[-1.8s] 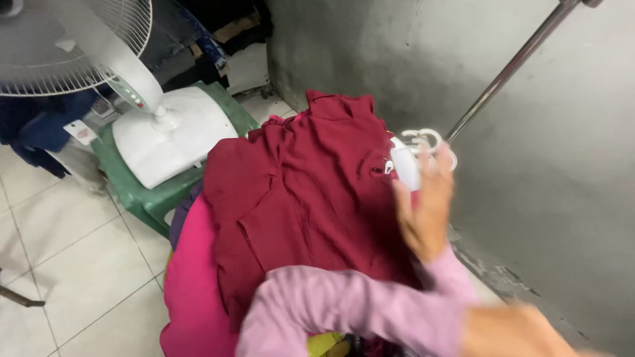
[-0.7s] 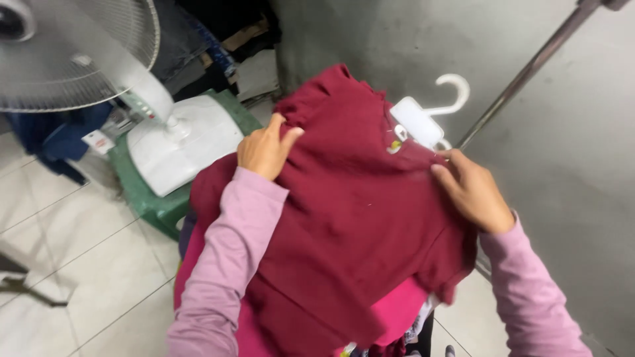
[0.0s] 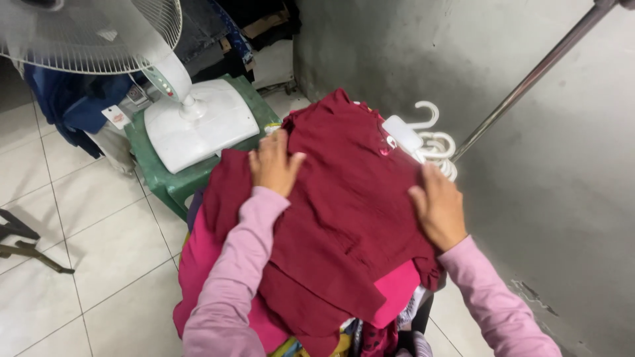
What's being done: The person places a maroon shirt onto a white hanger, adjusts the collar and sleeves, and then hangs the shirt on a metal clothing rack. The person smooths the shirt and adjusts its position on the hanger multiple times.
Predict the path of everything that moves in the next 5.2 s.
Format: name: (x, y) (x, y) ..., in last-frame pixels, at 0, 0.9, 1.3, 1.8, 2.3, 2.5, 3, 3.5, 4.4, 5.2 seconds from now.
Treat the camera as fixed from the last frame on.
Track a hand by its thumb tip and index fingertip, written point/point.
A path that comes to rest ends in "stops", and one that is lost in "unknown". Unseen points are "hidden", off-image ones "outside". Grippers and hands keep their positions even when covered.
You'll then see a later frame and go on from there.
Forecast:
maroon ruffled shirt: (332, 208) (337, 204) (351, 201) (338, 205) (330, 211) (334, 214) (338, 212) (344, 212) (342, 187) (538, 249)
white plastic hanger: (403, 134) (404, 136) (408, 135) (400, 136) (400, 136) (400, 136) (393, 130) (392, 129) (395, 101) outside
left hand: (304, 153)/(283, 130) (323, 122)/(307, 120) (300, 121)/(298, 117) (318, 121)/(297, 100) (380, 200)/(375, 163) (367, 171)/(360, 145) (369, 125)/(381, 114) (376, 136)/(375, 132) (428, 131)/(408, 114) outside
right hand: (412, 190)/(423, 164) (424, 163)/(421, 163) (420, 161)/(426, 155) (408, 174)/(426, 154) (419, 182)/(425, 178) (423, 176)/(425, 174) (389, 147)/(396, 141) (381, 151)/(382, 150) (427, 131)/(410, 120) outside

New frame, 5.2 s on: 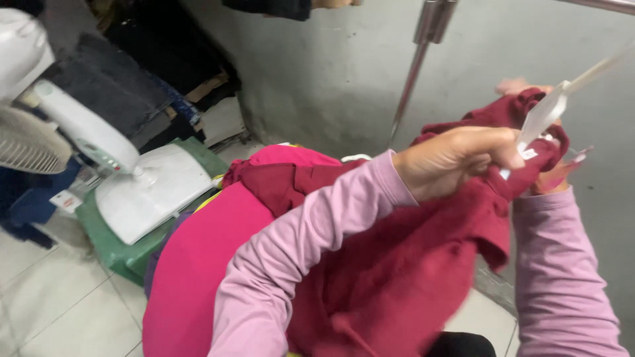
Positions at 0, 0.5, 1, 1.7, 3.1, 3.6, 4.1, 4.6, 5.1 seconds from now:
maroon ruffled shirt: (407, 248) (573, 209) (591, 249) (596, 247) (578, 235) (577, 233) (592, 243) (605, 250) (596, 251)
white plastic hanger: (543, 116) outside outside outside outside outside outside outside outside
left hand: (514, 161)/(516, 161) (625, 120)/(626, 119) (632, 141)/(597, 137) (553, 133)/(552, 128) (600, 171)/(590, 151) (555, 138)/(582, 129) (585, 143)/(580, 124) (567, 126)/(565, 127) (561, 136)/(564, 131)
right hand: (547, 114)/(515, 90) outside outside outside (607, 223)/(628, 200) outside outside outside outside

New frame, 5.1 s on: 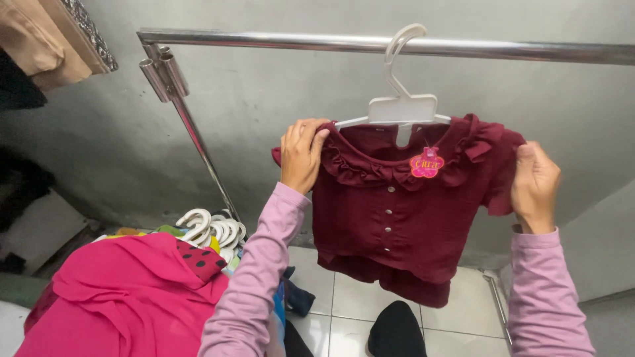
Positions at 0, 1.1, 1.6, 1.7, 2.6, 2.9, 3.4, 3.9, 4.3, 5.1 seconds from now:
maroon ruffled shirt: (395, 206) (399, 201) (405, 195) (408, 194) (426, 210) (423, 205) (409, 201) (407, 206) (407, 205) (400, 200)
white plastic hanger: (402, 109) (418, 116) stops
left hand: (326, 131)/(329, 125) (304, 173)/(302, 161) (350, 208)/(348, 204) (350, 207)/(353, 209) (355, 211)/(359, 224) (354, 207)/(358, 217) (348, 212)/(352, 220) (355, 212)/(358, 220) (348, 214)/(339, 222) (350, 204)/(348, 202)
right hand: (527, 145)/(518, 167) (502, 185)/(498, 161) (453, 205)/(449, 206) (456, 201)/(468, 191) (363, 203)/(364, 180) (373, 210)/(370, 193) (420, 176)/(444, 152) (484, 164)/(507, 153) (503, 151)/(498, 149) (459, 197)/(481, 191)

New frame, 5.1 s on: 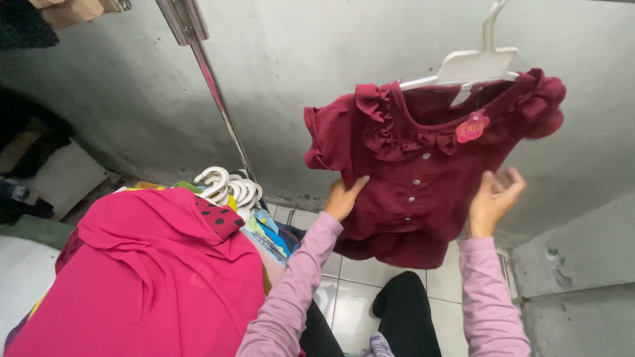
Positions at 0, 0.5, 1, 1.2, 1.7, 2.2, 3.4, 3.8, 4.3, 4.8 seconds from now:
maroon ruffled shirt: (422, 174) (440, 170) (437, 181) (438, 181) (437, 160) (458, 172) (456, 156) (465, 179) (455, 182) (453, 170)
white plastic hanger: (476, 66) (476, 66) (476, 66) (476, 66) (482, 74) (500, 70) (502, 70) (509, 72) (513, 73) (499, 63)
left hand: (367, 175)/(364, 173) (382, 186)/(383, 181) (378, 189)/(381, 186) (376, 190)/(378, 183) (451, 166)/(461, 152) (494, 116)/(489, 113) (449, 91)/(460, 79) (426, 105)/(460, 79) (448, 98)/(462, 91) (418, 58)/(401, 21)
right hand: (487, 174)/(512, 169) (374, 193)/(388, 168) (546, 150)/(557, 143) (523, 107)/(573, 77) (574, 95)/(563, 118) (539, 99)/(542, 94) (551, 114)/(565, 112) (459, 95)/(464, 102) (451, 110)/(465, 125) (490, 109)/(539, 86)

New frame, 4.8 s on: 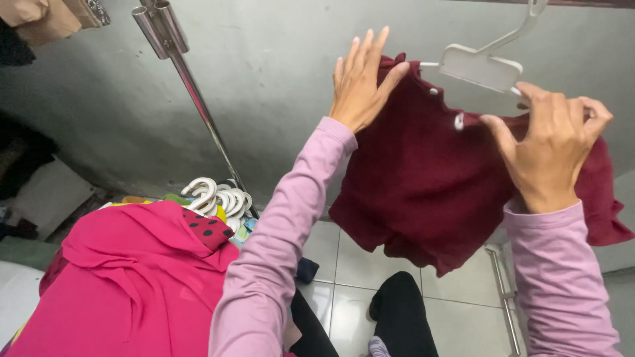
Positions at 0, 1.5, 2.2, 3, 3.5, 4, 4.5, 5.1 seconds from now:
maroon ruffled shirt: (442, 174) (466, 167) (440, 187) (461, 177) (457, 178) (453, 189) (452, 180) (457, 182)
white plastic hanger: (480, 69) (495, 79) stops
left hand: (403, 66)/(385, 30) (373, 112)/(373, 128) (375, 115)/(372, 128) (451, 93)/(440, 95) (465, 105)/(457, 97) (460, 107)/(469, 103) (463, 109)/(469, 102) (461, 117)/(465, 112)
right hand: (475, 113)/(520, 91) (389, 182)/(390, 163) (464, 132)/(485, 114) (484, 120)/(506, 99) (480, 112)/(481, 104) (472, 115)/(477, 100) (469, 114)/(475, 99) (481, 115)/(485, 119)

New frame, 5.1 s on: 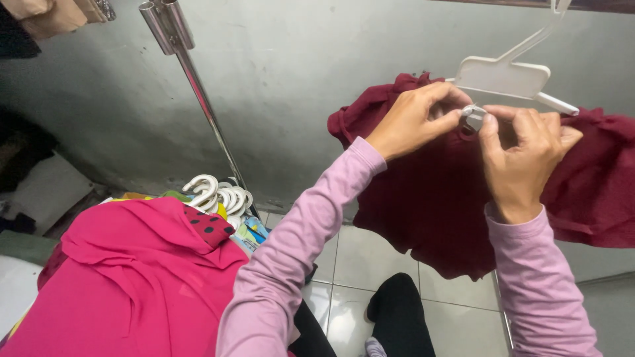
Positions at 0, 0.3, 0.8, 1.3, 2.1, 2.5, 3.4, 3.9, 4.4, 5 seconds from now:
maroon ruffled shirt: (456, 178) (457, 178) (457, 186) (456, 165) (453, 162) (468, 159) (452, 179) (452, 152) (444, 152) (464, 163)
white plastic hanger: (502, 77) (502, 77) (502, 77) (502, 77) (502, 77) (502, 77) (502, 77) (508, 67) (498, 65) (498, 62)
left hand: (462, 113)/(466, 110) (463, 111)/(466, 104) (462, 117)/(467, 112) (413, 73)/(411, 51) (388, 64)/(387, 68) (384, 92)/(375, 81) (335, 106)/(365, 105) (327, 102)/(330, 105) (461, 175)/(457, 132) (487, 91)/(459, 37)
right hand: (481, 113)/(485, 117) (489, 118)/(496, 127) (479, 110)/(484, 121) (549, 132)/(607, 95) (571, 187)/(585, 202) (634, 185)/outside (441, 143)/(445, 123) (545, 96)/(551, 114) (540, 97)/(535, 111) (555, 150)/(572, 136)

